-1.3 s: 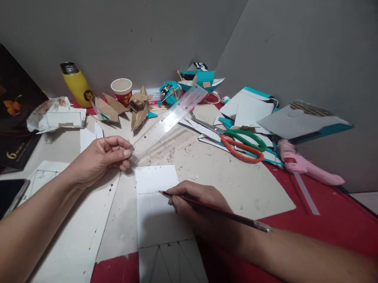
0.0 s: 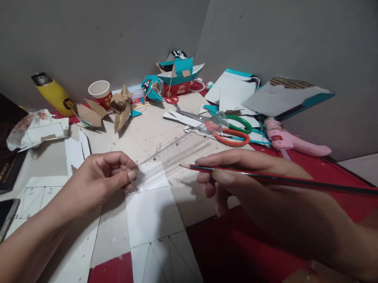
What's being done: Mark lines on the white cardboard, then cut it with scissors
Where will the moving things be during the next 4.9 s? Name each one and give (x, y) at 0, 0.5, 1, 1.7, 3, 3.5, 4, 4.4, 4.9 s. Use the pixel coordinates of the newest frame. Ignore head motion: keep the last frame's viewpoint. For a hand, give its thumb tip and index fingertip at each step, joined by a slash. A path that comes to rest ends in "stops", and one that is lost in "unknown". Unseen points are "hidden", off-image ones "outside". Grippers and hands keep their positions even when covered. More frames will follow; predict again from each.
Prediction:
clear plastic ruler: (171, 156) (190, 159) (193, 167) (191, 168) (189, 171) (188, 171) (194, 168) (189, 168) (188, 168)
red and black pencil: (278, 180) (269, 157) (281, 164) (281, 158) (271, 160) (268, 163) (248, 180) (255, 171) (258, 169)
left hand: (142, 174)/(138, 177) (159, 171)/(155, 175) (158, 173)/(156, 177) (160, 174)/(157, 178) stops
right hand: (205, 171)/(195, 167) (206, 162)/(206, 177) (215, 169)/(215, 169) (207, 165)/(205, 166) (206, 169)/(204, 171) (201, 171)/(200, 174) (193, 185)/(184, 182) (195, 173)/(188, 172) (197, 171)/(190, 169)

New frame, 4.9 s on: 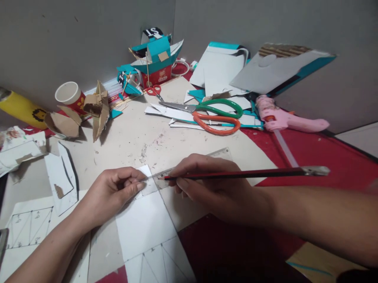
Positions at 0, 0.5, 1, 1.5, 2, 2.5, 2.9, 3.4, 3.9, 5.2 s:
clear plastic ruler: (174, 171) (181, 171) (173, 177) (170, 182) (166, 174) (160, 166) (159, 166) (156, 169) (156, 170) (153, 182)
red and black pencil: (239, 175) (207, 198) (197, 211) (194, 223) (192, 222) (191, 221) (193, 219) (189, 215) (187, 215) (216, 225)
left hand: (145, 183)/(147, 186) (145, 185)/(147, 188) (144, 188)/(148, 195) (141, 190)/(144, 196) (141, 188)/(142, 191) (139, 182)/(139, 185) (140, 185)/(140, 185) (138, 186)/(139, 187) (139, 187)/(139, 187) (110, 197)/(113, 200)
right hand: (178, 180)/(168, 182) (168, 203)/(156, 206) (158, 205)/(151, 209) (158, 210)/(149, 210) (156, 209)/(148, 210) (156, 207)/(148, 209) (157, 204)/(150, 208) (155, 205)/(150, 208) (154, 204)/(149, 207) (167, 223)/(156, 231)

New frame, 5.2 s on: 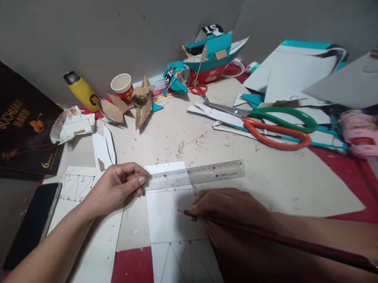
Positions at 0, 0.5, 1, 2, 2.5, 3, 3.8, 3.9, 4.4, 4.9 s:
clear plastic ruler: (191, 176) (192, 177) (192, 177) (184, 179) (181, 183) (179, 182) (178, 181) (179, 181) (178, 180) (175, 170)
red and black pencil: (278, 238) (273, 239) (273, 241) (211, 211) (215, 224) (213, 220) (211, 221) (210, 222) (210, 220) (211, 217)
left hand: (147, 179)/(148, 182) (149, 180)/(151, 183) (150, 180)/(151, 184) (150, 183)/(150, 189) (150, 182)/(150, 189) (150, 183)/(151, 189) (149, 183)/(151, 189) (150, 182)/(151, 189) (150, 181)/(150, 188) (148, 177)/(146, 182)
right hand: (205, 219)/(196, 223) (202, 221)/(192, 223) (201, 220)/(195, 224) (170, 201)/(163, 206) (174, 205)/(165, 206) (173, 203)/(164, 202) (172, 203)/(164, 200) (172, 204)/(164, 200) (171, 203)/(164, 201) (172, 200)/(163, 200)

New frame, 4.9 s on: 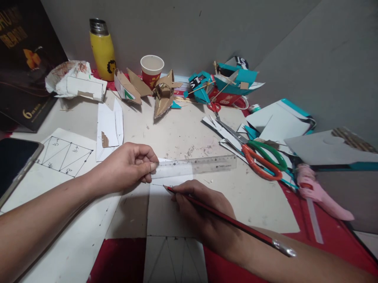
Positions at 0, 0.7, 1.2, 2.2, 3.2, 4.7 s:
clear plastic ruler: (193, 167) (193, 161) (194, 159) (193, 159) (192, 154) (220, 152)
red and black pencil: (223, 217) (223, 214) (221, 211) (222, 207) (279, 222) (321, 176)
left hand: (159, 166)/(156, 171) (160, 163)/(157, 167) (161, 164)/(156, 167) (162, 164)/(157, 166) (159, 161)/(152, 162) (189, 152)/(171, 148)
right hand: (179, 195)/(170, 192) (178, 194)/(170, 192) (179, 195)/(170, 196) (180, 193)/(172, 195) (220, 183)/(200, 197) (312, 146)/(285, 138)

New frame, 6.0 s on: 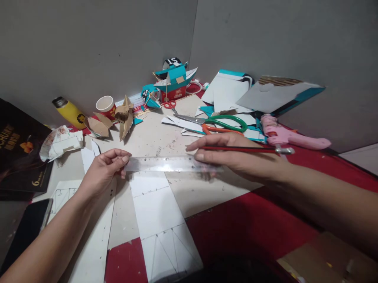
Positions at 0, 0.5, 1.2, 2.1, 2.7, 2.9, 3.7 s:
clear plastic ruler: (174, 164) (177, 169) (176, 186) (137, 139) (134, 152) (135, 152) (137, 159)
red and black pencil: (243, 149) (244, 184) (250, 195) (209, 150) (206, 150) (206, 151) (208, 155)
left hand: (133, 159)/(130, 157) (140, 156)/(139, 151) (151, 188)/(155, 184) (131, 170)/(126, 169) (134, 165)/(130, 165) (137, 165)/(132, 166) (145, 173)/(135, 175)
right hand: (191, 156)/(186, 150) (198, 178)/(189, 168) (199, 184)/(183, 182) (182, 139)/(175, 137) (180, 141)/(175, 139) (179, 143)/(174, 140) (178, 148)/(173, 146)

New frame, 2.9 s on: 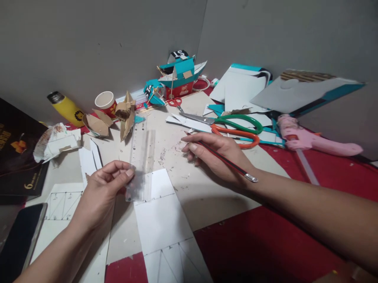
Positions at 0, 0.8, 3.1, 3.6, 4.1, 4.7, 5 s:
clear plastic ruler: (137, 156) (139, 164) (174, 203) (170, 197) (170, 199) (169, 202) (168, 199)
red and black pencil: (219, 156) (222, 161) (213, 172) (197, 181) (193, 185) (189, 186) (190, 185)
left hand: (139, 171)/(133, 171) (149, 181)/(137, 183) unknown
right hand: (188, 146)/(181, 142) (186, 152)/(179, 148) (177, 173)/(170, 165) (176, 176)/(164, 167) (175, 181)/(163, 171) stops

